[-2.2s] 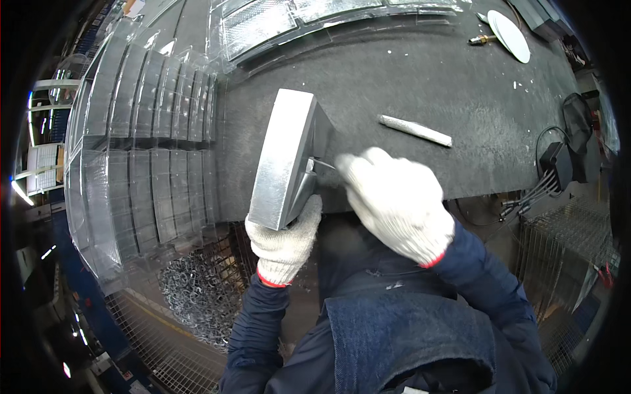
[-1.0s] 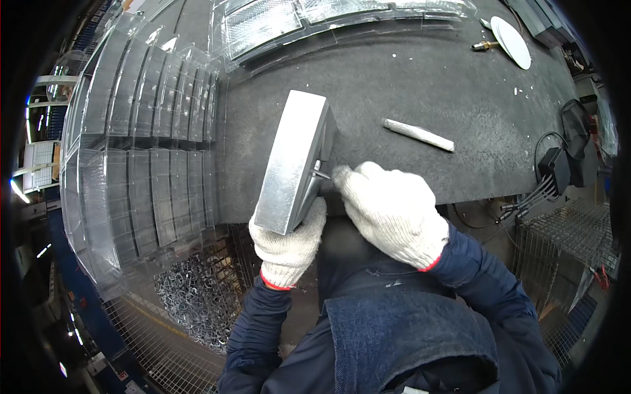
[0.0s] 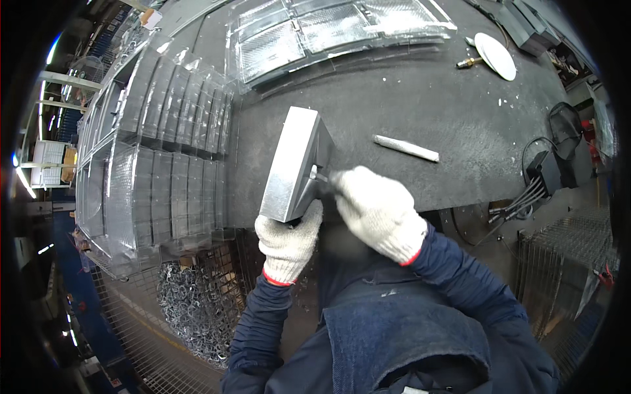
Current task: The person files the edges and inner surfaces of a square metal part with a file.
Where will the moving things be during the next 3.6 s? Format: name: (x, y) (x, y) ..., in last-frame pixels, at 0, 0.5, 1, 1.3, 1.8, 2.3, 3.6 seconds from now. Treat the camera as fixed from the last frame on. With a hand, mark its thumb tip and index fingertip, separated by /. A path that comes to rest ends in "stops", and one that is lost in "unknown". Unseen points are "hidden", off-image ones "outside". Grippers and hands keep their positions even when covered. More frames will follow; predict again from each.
square metal housing: (298, 164) (298, 159) (297, 159) (298, 156) (297, 165) (310, 155) (297, 148)
thin round file with handle: (326, 179) (330, 178) (335, 175) (337, 177) (325, 194) (330, 188) (306, 165)
left hand: (320, 201)/(299, 190) (319, 199)/(298, 182) (315, 200)/(297, 183) (314, 199)/(289, 179) (289, 166)/(249, 120) (307, 148)/(285, 110) (306, 140)/(280, 113)
right hand: (344, 201)/(338, 182) (344, 192)/(339, 177) (352, 190)/(348, 177) (351, 190)/(351, 184) (337, 211)/(330, 190) (341, 204)/(333, 180) (335, 193)/(317, 165)

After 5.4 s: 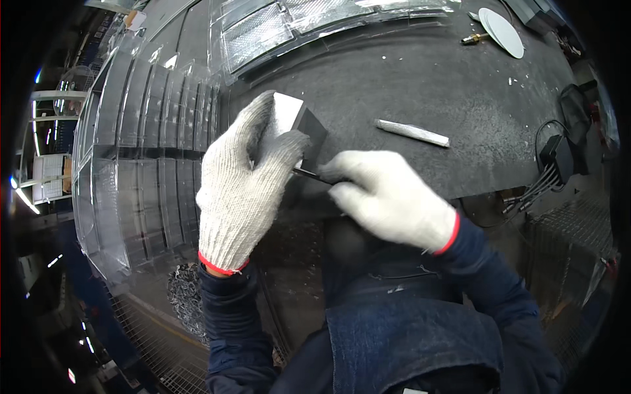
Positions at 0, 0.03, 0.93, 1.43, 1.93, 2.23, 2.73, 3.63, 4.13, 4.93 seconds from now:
square metal housing: (296, 140) (294, 141) (292, 151) (307, 147) (317, 144) stops
thin round file with handle: (320, 178) (322, 179) (430, 112) stops
flat silver scraper: (412, 132) (412, 132) (389, 158) (319, 160) (340, 180) (341, 180) (330, 162) (338, 169) (333, 176) (324, 169)
left hand: (297, 138)/(266, 105) (296, 139)/(264, 105) (268, 130)/(252, 115) (296, 136)/(279, 114) (303, 144)/(283, 117) (306, 140)/(289, 115) (306, 136)/(289, 112) (300, 134)/(281, 111) (323, 151)/(290, 116) (319, 151)/(291, 114)
right hand: (337, 189)/(328, 176) (341, 186)/(327, 172) (409, 171)/(411, 155) (339, 171)/(341, 168) (361, 195)/(357, 181) (360, 195)/(361, 179) (346, 178)/(346, 161) (361, 172)/(358, 161) (348, 187)/(346, 170) (344, 180)/(339, 169)

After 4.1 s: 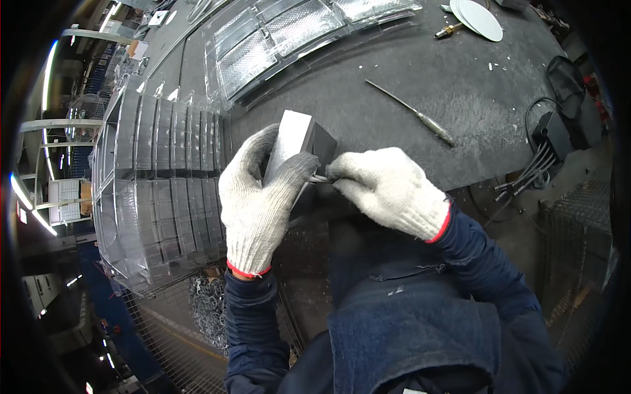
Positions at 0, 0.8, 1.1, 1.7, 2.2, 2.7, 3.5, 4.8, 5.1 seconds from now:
square metal housing: (301, 153) (302, 153) (298, 150) (274, 183) (277, 140) (273, 165) (266, 172) (274, 193) (271, 178)
flat silver scraper: (323, 179) (314, 173) (325, 160) (300, 186) (301, 187) (302, 187) (316, 190) (324, 217) (324, 194)
left hand: (306, 157)/(278, 130) (303, 157)/(279, 128) (298, 160)/(264, 126) (257, 197)/(233, 167) (283, 157)/(255, 140) (282, 200)/(243, 178) (275, 206)/(233, 187) (291, 224)/(257, 213) (297, 207)/(258, 196)
right hand: (337, 188)/(333, 173) (331, 182)/(326, 172) (342, 167)/(338, 153) (306, 189)/(305, 178) (315, 174)/(305, 158) (329, 206)/(323, 194) (341, 204)/(336, 193) (358, 229)/(346, 218) (356, 212)/(345, 188)

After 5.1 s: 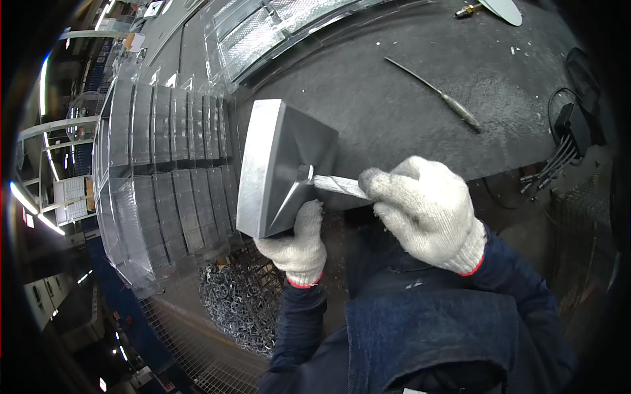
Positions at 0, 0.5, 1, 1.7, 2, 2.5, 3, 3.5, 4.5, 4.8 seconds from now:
square metal housing: (284, 167) (299, 169) (309, 134) (302, 147) (299, 149) (297, 149) (295, 161) (323, 169) (317, 146) (319, 145)
flat silver scraper: (345, 186) (324, 171) (343, 150) (342, 160) (337, 164) (329, 179) (332, 159) (335, 159) (340, 158) (353, 175)
left hand: (313, 198)/(269, 187) (312, 210)/(233, 186) (318, 174)/(265, 136) (308, 191)/(247, 164) (306, 196)/(246, 170) (302, 191)/(244, 169) (310, 197)/(267, 179) (318, 212)/(300, 180) (330, 176)/(294, 158) (325, 165)/(289, 147)
right hand: (380, 206)/(368, 179) (349, 179)/(336, 162) (357, 158)/(354, 141) (354, 177)/(353, 163) (357, 175)/(353, 160) (346, 188)/(347, 176) (343, 167)/(342, 154) (352, 158)/(350, 146) (374, 193)/(358, 163) (386, 211)/(366, 178)

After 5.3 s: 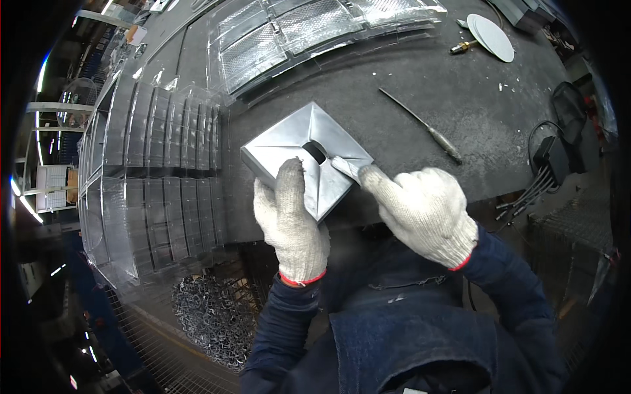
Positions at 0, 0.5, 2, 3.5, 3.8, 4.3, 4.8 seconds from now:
square metal housing: (308, 160) (310, 157) (344, 169) (333, 151) (334, 151) (333, 153) (338, 158)
flat silver scraper: (349, 170) (340, 167) (366, 88) (346, 162) (361, 166) (341, 161) (364, 192)
left hand: (303, 174)/(284, 150) (290, 165)/(283, 150) (302, 137)/(315, 121) (314, 110)/(305, 97) (320, 113)/(302, 95) (309, 112)/(305, 108) (309, 118)/(292, 107)
right hand: (384, 196)/(367, 175) (379, 190)/(359, 173) (383, 117)/(377, 94) (386, 181)/(357, 164) (398, 184)/(370, 165) (381, 188)/(352, 160) (387, 230)/(368, 195)

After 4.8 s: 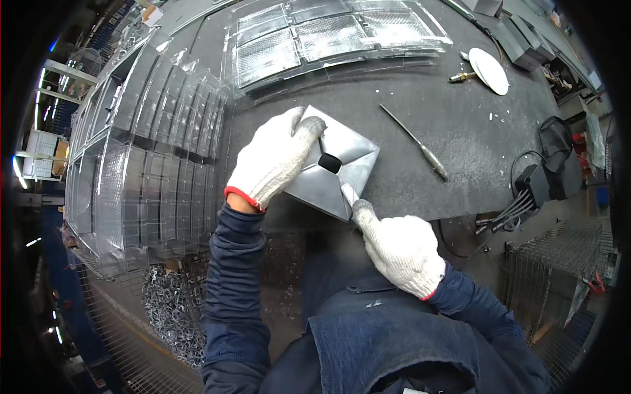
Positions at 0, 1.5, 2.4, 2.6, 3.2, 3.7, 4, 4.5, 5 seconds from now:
square metal housing: (328, 164) (272, 156) (97, 170) (105, 192) (105, 192) (105, 192) (105, 192) hidden hidden
flat silver scraper: (352, 197) (397, 159) (401, 160) (392, 164) (373, 172) stops
clear plastic tray: (330, 35) (330, 35) (330, 35) (330, 35) outside (111, 35) (112, 125) (117, 130) (111, 132)
left hand: (311, 120)/(293, 109) (249, 181)/(213, 135) (96, 177)/(97, 161) (173, 124)/(162, 69) outside (35, 168)/(35, 157) (77, 223)/(79, 208) (77, 237)/(77, 216) (50, 211)/(51, 191)
right hand: (371, 236)/(356, 200) (418, 186)/(409, 156) (420, 186)/(412, 161) (415, 191)/(405, 165) (398, 196)/(386, 171) (393, 193)/(383, 169) stops

